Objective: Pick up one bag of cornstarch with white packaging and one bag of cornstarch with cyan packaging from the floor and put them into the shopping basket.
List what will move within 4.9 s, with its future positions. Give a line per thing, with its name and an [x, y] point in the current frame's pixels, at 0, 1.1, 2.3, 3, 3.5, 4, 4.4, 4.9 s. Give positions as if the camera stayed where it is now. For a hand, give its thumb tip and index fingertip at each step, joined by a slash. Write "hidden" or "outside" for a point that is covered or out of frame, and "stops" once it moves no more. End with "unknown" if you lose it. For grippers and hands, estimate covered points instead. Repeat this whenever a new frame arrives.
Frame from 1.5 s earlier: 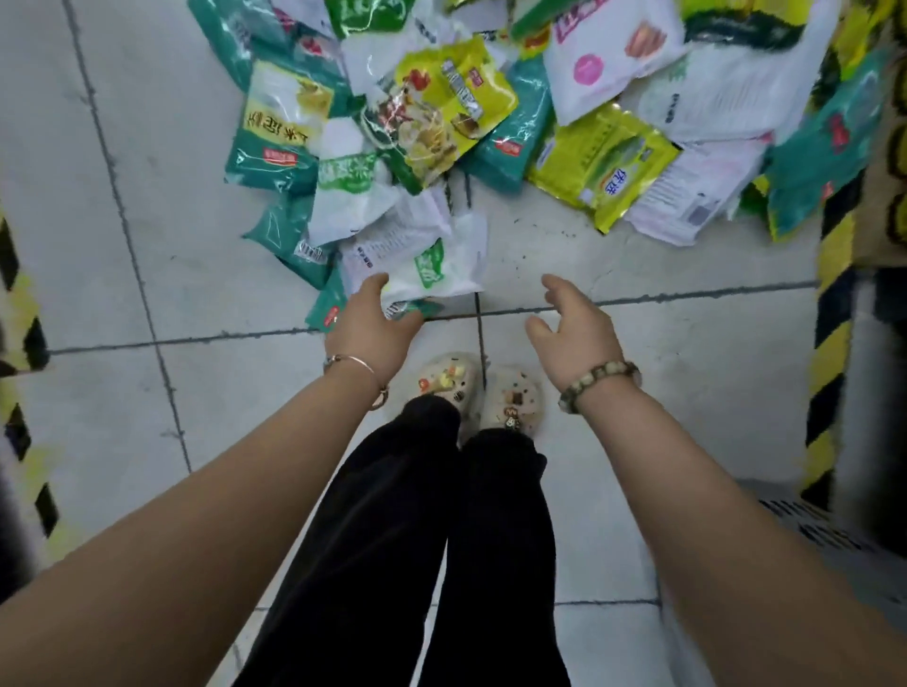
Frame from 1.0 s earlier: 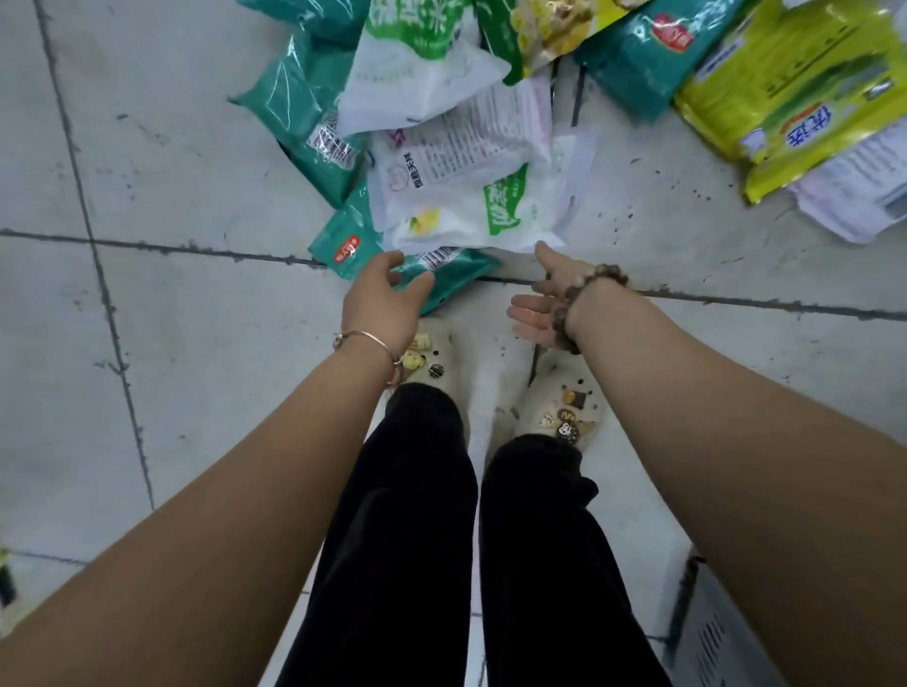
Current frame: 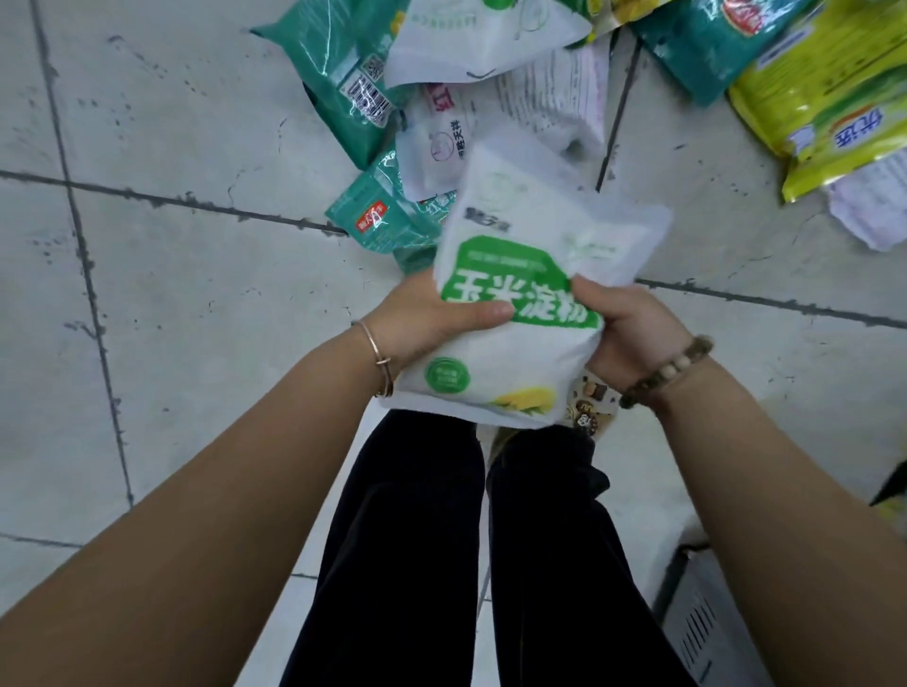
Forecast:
white cornstarch bag with green label: [517, 288] [413, 293] outside outside outside outside outside hidden
cyan starch bag with sweet potato picture: [394, 215] [599, 262] outside outside outside outside outside hidden
left hand: [520, 327]/[502, 283] [413, 281]/[417, 278] outside outside outside outside outside outside
right hand: [558, 286]/[526, 273] [604, 289]/[608, 280] outside outside outside outside outside outside

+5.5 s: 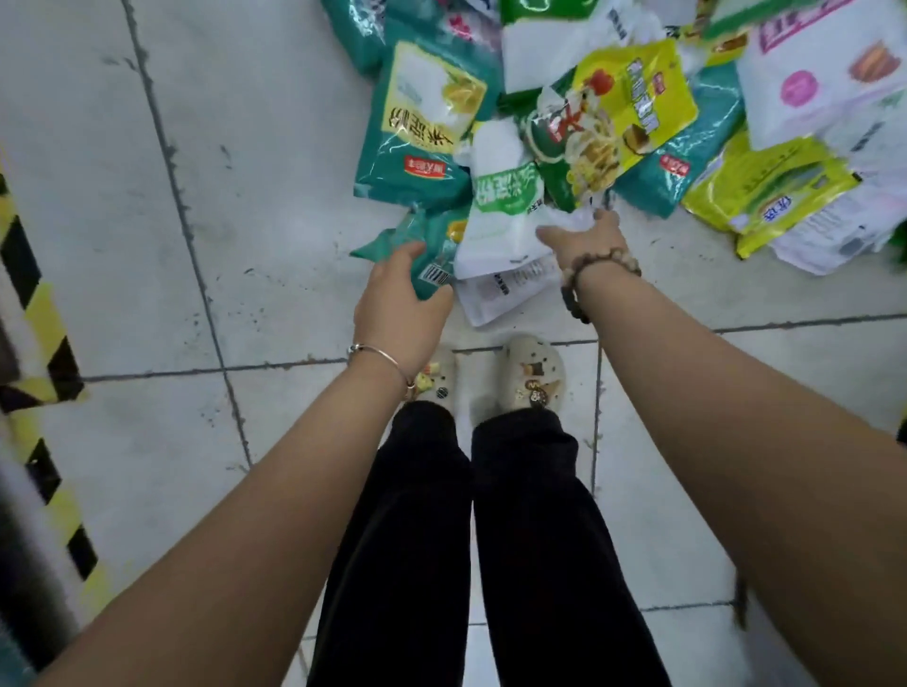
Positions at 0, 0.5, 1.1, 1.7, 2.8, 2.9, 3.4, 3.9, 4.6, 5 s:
white cornstarch bag with green label: [507, 201] [516, 201] [438, 272] [379, 260] [792, 365] [859, 438] outside outside outside outside
cyan cornstarch bag with yellow label: [425, 119] [425, 119] [425, 119] [427, 113] outside outside outside outside outside outside
left hand: [446, 284]/[423, 241] [458, 258]/[450, 246] [407, 259]/[407, 259] [353, 247]/[340, 234] [740, 275]/[778, 298] [801, 338]/[846, 366] outside outside outside outside
right hand: [545, 221]/[590, 215] [548, 212]/[551, 203] [545, 220]/[535, 239] [415, 108]/[444, 145] outside outside outside outside outside outside

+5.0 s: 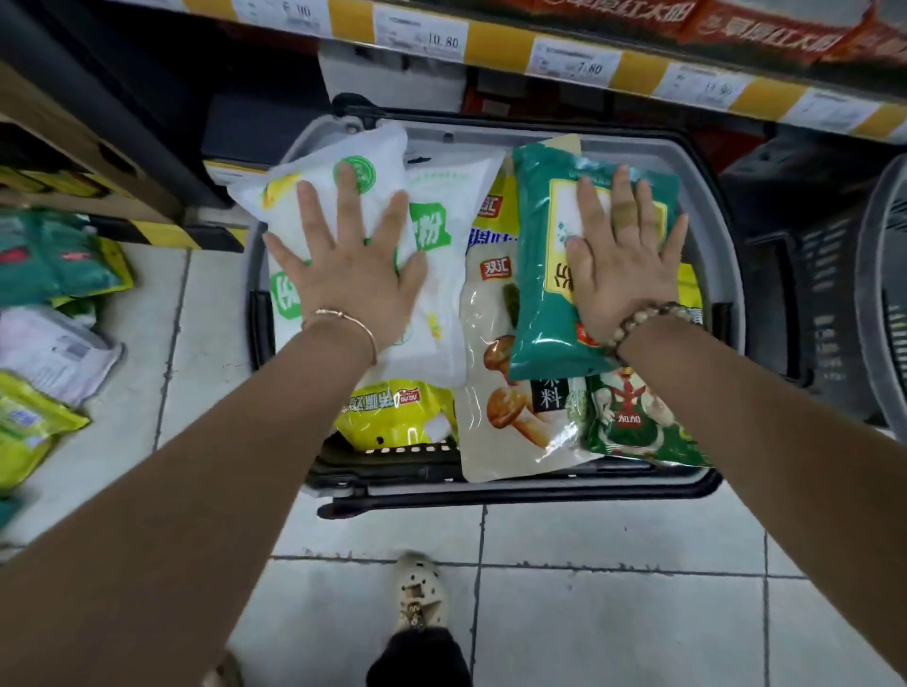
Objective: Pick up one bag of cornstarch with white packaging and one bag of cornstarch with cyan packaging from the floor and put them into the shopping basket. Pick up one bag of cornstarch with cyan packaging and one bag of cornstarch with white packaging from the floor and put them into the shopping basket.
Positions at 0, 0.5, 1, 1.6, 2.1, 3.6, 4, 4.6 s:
white cornstarch bag with green label: [340, 241] [339, 252] [306, 246] stops
cyan cornstarch bag with yellow label: [592, 262] [552, 285] [572, 225] stops
white starch bag with pink lettering and barcode: [13, 645] [13, 645] [13, 645] [13, 645] [13, 645] outside outside [241, 513]
left hand: [418, 247]/[393, 184] [428, 276]/[409, 217] outside outside outside outside outside [4, 521]/outside
right hand: [575, 238]/[588, 177] [481, 286]/[506, 221] [19, 504]/[35, 417] outside outside outside outside [328, 440]/[337, 428]

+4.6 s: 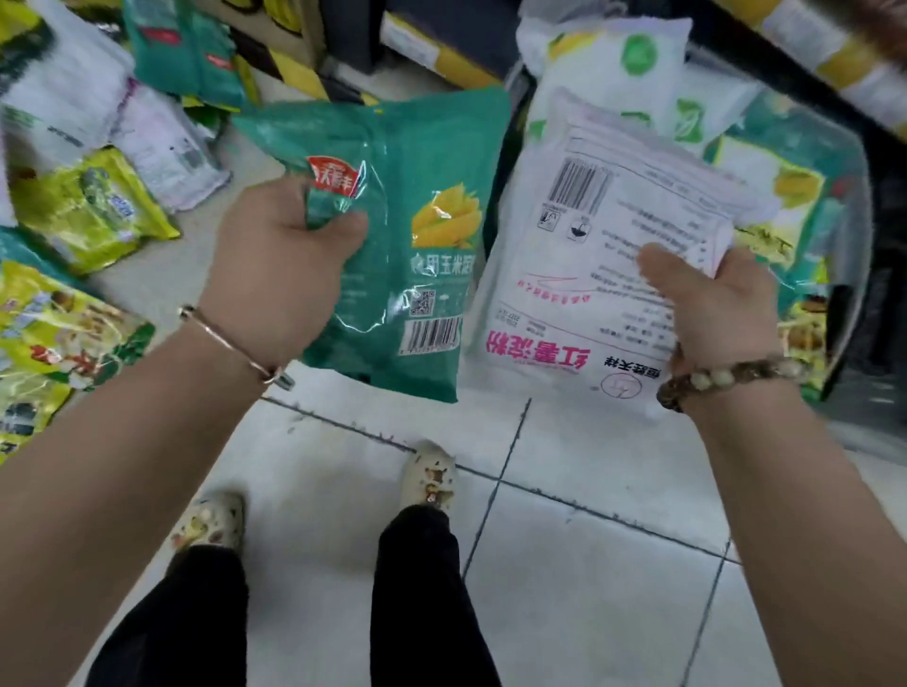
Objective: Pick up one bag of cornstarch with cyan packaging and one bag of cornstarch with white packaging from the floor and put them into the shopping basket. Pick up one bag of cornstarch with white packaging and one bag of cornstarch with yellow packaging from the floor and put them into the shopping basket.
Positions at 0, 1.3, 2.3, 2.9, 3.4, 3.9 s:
cyan cornstarch bag with corn picture and barcode: [397, 238] [579, 197] [588, 158] stops
white starch bag with pink lettering and barcode: [602, 258] [712, 254] [675, 321] stops
yellow spouted pouch with chicken picture: [64, 333] [64, 333] [64, 333] [64, 333] [85, 322] [91, 333]
left hand: [360, 214]/[369, 230] [652, 225]/[607, 137] outside outside outside outside
right hand: [632, 243]/[649, 233] [665, 235]/[712, 180] [59, 190]/[77, 116] outside [24, 310]/[63, 284] [38, 318]/[58, 318]

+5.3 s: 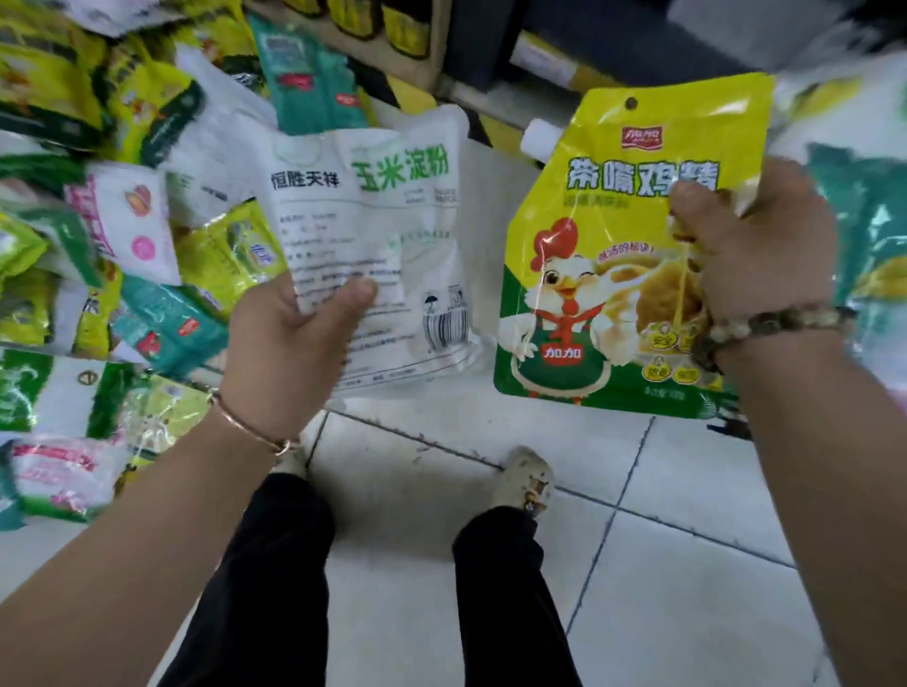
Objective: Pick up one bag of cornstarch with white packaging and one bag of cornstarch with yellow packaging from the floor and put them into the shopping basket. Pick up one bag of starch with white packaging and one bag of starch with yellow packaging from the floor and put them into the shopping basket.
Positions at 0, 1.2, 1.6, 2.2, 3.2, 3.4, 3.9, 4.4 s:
white cornstarch bag with green lettering and barcode: [376, 248] outside outside outside outside hidden hidden hidden
yellow spouted pouch with chicken picture: [631, 252] outside outside outside hidden hidden hidden hidden
left hand: [378, 279]/[379, 284] outside outside outside [563, 198]/[525, 140] [299, 273]/[249, 215] [115, 314]/[70, 285] [109, 246]/[96, 259]
right hand: [680, 176]/[688, 176] outside outside outside [692, 127]/outside [435, 200]/[425, 66] [235, 218]/[218, 135] [168, 174]/[177, 142]

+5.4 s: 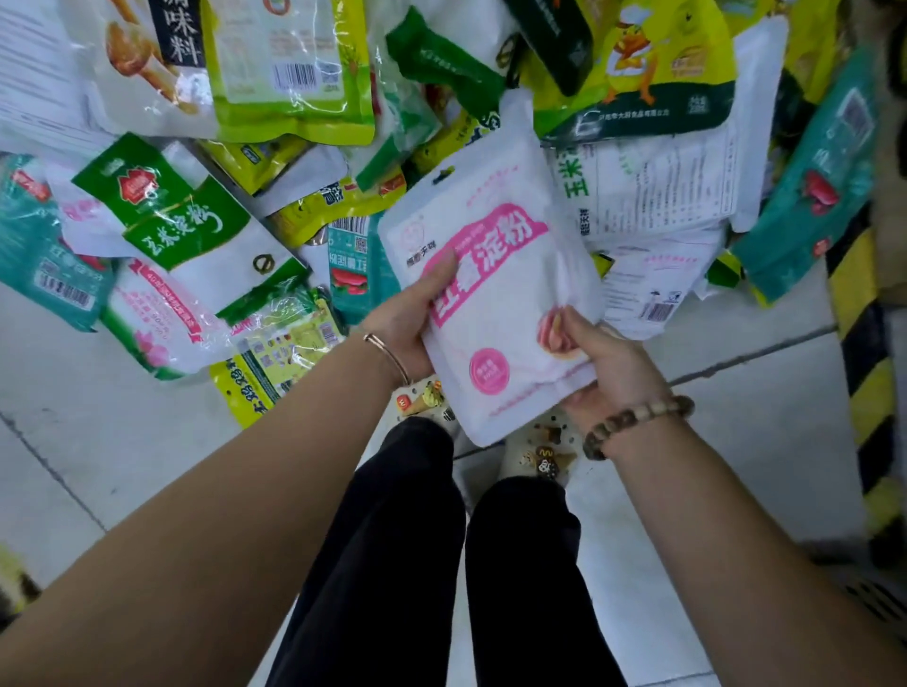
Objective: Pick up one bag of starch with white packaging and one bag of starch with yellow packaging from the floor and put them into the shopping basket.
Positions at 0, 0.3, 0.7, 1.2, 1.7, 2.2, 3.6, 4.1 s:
white starch bag with pink label: [493, 276] [407, 328] [411, 324] [390, 300] [513, 336] outside outside outside
yellow bag with green edge: [599, 265] [599, 265] [599, 265] [511, 312] [856, 471] outside outside outside
left hand: [456, 261]/[479, 276] [404, 313]/[398, 319] [404, 308]/[399, 313] [386, 280]/[379, 286] [515, 300]/[513, 300] outside outside outside
right hand: [548, 314]/[541, 314] [535, 322]/[563, 284] [523, 286]/[551, 241] [525, 316]/[537, 313] [770, 431]/[818, 392] outside outside outside

